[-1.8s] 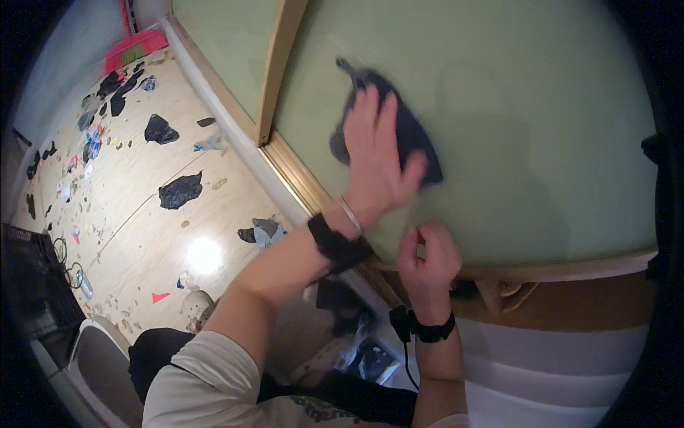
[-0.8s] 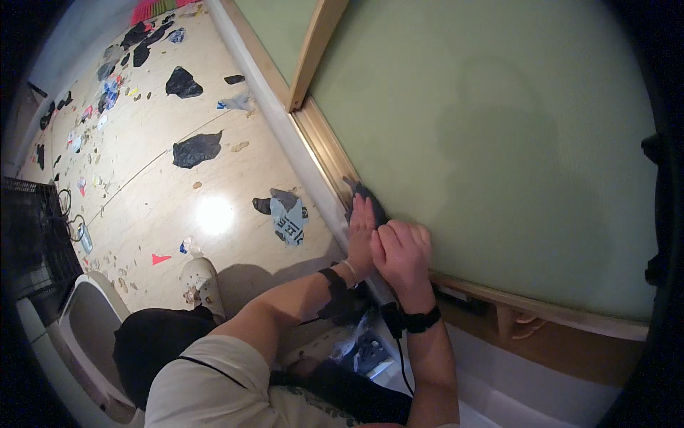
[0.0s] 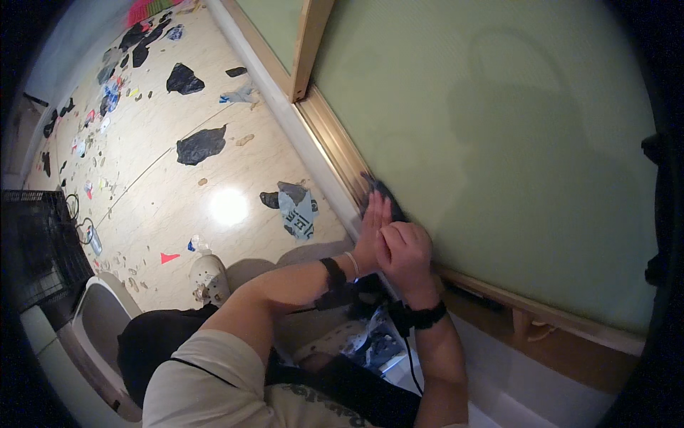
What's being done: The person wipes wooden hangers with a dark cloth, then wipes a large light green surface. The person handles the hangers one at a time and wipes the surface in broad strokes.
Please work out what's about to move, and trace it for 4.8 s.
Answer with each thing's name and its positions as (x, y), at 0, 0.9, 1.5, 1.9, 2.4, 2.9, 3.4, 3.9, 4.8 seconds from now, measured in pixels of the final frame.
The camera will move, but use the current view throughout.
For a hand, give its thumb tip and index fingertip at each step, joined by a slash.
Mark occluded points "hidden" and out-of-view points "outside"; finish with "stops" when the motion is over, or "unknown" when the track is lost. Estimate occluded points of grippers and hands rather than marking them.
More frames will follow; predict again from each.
dark gray cleaning cloth: (383, 200) (378, 189) (394, 226) (456, 165) (472, 207) (438, 174) (453, 23) (425, 38) (420, 30)
light green sliding door with gold frame: (486, 139) (481, 156) (491, 178) (504, 193) (614, 109) (614, 109) (614, 109) (610, 75) (607, 107)
left hand: (397, 233)/(387, 200) (391, 206)/(373, 177) (398, 251)/(393, 218) (459, 215)/(466, 171) (462, 236)/(493, 228) (426, 211)/(457, 187) (492, 87)/outside (445, 75)/(407, 3) (449, 74)/(419, 0)
right hand: (379, 236)/(385, 235) (374, 243)/(384, 246) (398, 266)/(403, 266) (411, 269)/(420, 262) (397, 263)/(407, 256) (384, 245)/(400, 236) (357, 198)/(379, 140) (364, 178)/(379, 113) (458, 163)/(475, 110)

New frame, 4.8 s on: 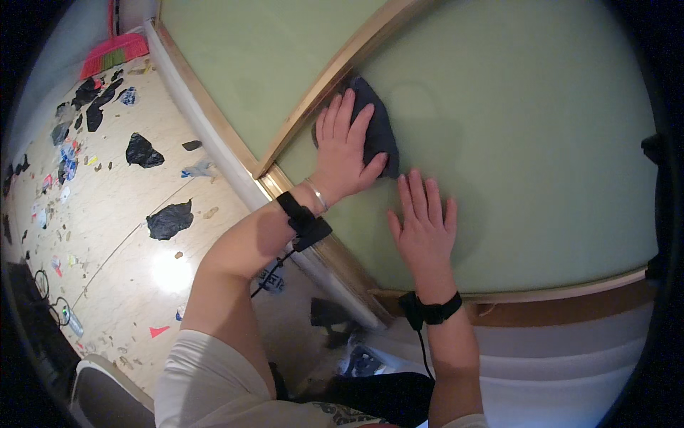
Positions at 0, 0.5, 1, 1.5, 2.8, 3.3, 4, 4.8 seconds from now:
dark gray cleaning cloth: (364, 126) (367, 150) (323, 183) (329, 150) (378, 116) (397, 207) (497, 87) (484, 207)
light green sliding door with gold frame: (492, 155) (489, 164) (479, 159) (471, 163) (544, 142) stops
left hand: (383, 155)/(366, 105) (389, 178)/(374, 129) (335, 199)/(314, 168) (344, 163)/(319, 130) (401, 148)/(381, 94) (386, 231)/(403, 209) (386, 170)/(390, 140) (437, 237)/(447, 205)
right hand: (393, 211)/(402, 176) (402, 251)/(429, 214) (366, 234)/(380, 197) (344, 230)/(358, 195) (380, 244)/(388, 225) (344, 258)/(351, 236) (440, 117)/(459, 75) (450, 225)/(455, 191)

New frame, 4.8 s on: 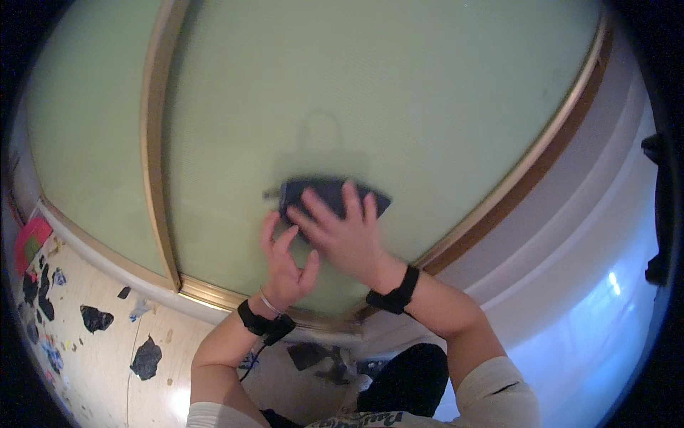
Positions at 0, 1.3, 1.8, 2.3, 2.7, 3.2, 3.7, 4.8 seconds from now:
dark gray cleaning cloth: (331, 203) (437, 202) (369, 259) (331, 234) (405, 82) (264, 204) (232, 196) (219, 189)
left hand: (313, 252)/(294, 227) (333, 288)/(338, 261) (324, 293)/(333, 270) (309, 278)/(300, 252) (268, 252)/(249, 228) (233, 236)/(204, 215) (189, 220)/(157, 204) (170, 229)/(139, 216)
right hand: (317, 235)/(295, 212) (405, 215)/(441, 194) (342, 274)/(357, 256) (317, 258)/(303, 239) (372, 106)/(376, 63) (273, 239)/(246, 221) (234, 231)/(208, 210) (222, 224)/(198, 200)

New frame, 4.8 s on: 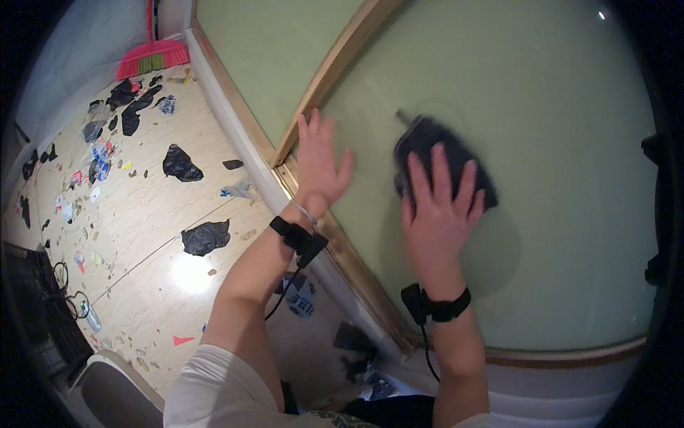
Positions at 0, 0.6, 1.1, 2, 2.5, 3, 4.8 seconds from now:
dark gray cleaning cloth: (440, 166) (423, 155) (414, 171) (401, 196) (349, 210) (349, 252) (332, 153)
light green sliding door with gold frame: (502, 171) (511, 176) (501, 195) (457, 219) stops
left hand: (347, 154)/(323, 116) (451, 202)/(429, 142) (431, 208)/(427, 156) (425, 230)/(409, 177) (366, 220)/(343, 188) (361, 273)/(358, 249) (350, 169)/(331, 132)
right hand: (414, 198)/(413, 159) (432, 232)/(441, 212) (417, 244)/(440, 213) (402, 285)/(422, 259) (377, 290)/(389, 267) (364, 283)/(371, 261) (319, 266)/(326, 244)

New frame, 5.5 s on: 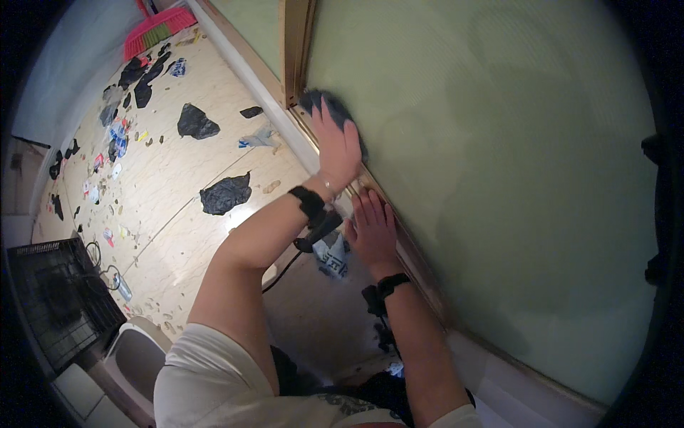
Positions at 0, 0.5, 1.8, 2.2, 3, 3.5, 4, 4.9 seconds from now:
dark gray cleaning cloth: (332, 121) (357, 107) (441, 202) (446, 113) (435, 83) (419, 57) (387, 39) (410, 111)
left hand: (353, 125)/(322, 103) (386, 130)/(354, 86) (436, 239)/(459, 223) (477, 161)/(461, 90) (391, 99)/(374, 65) (366, 83)/(349, 59) (327, 74)/(325, 65) (379, 92)/(348, 54)
right hand: (349, 222)/(357, 198) (348, 223)/(358, 201) (430, 268)/(439, 261) (415, 269)/(436, 245) (372, 108)/(386, 61) (413, 95)/(397, 69) (371, 74)/(360, 35) (392, 136)/(380, 102)

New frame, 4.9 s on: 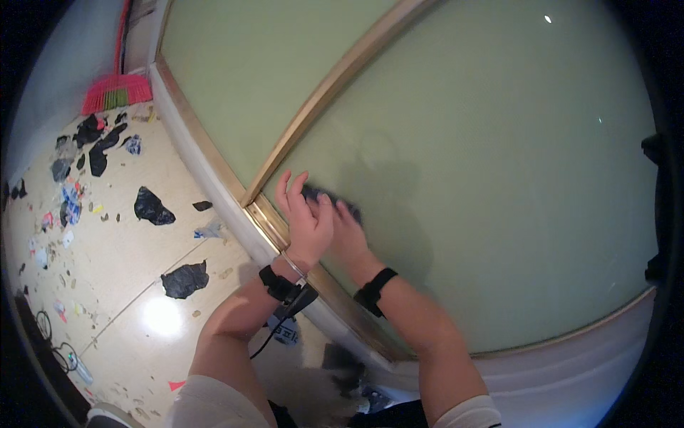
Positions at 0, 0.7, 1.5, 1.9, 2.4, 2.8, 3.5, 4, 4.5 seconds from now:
dark gray cleaning cloth: (333, 205) (401, 216) (438, 201) (427, 81) (386, 125) (445, 48) (548, 113) (561, 155) (551, 257)
left hand: (322, 197)/(304, 173) (396, 263)/(400, 232) (440, 233)/(455, 199) (428, 102)/(441, 56) (387, 151)/(405, 102) (451, 88)/(456, 32) (535, 162)/(563, 131) (540, 186)/(576, 180) (529, 290)/(560, 272)
right hand: (322, 224)/(313, 202) (392, 255)/(395, 230) (445, 275)/(453, 266) (441, 230)/(454, 214) (431, 176)/(440, 153) (440, 192)/(449, 171) (518, 232)/(532, 218) (508, 261)/(524, 251) (524, 298)/(543, 289)

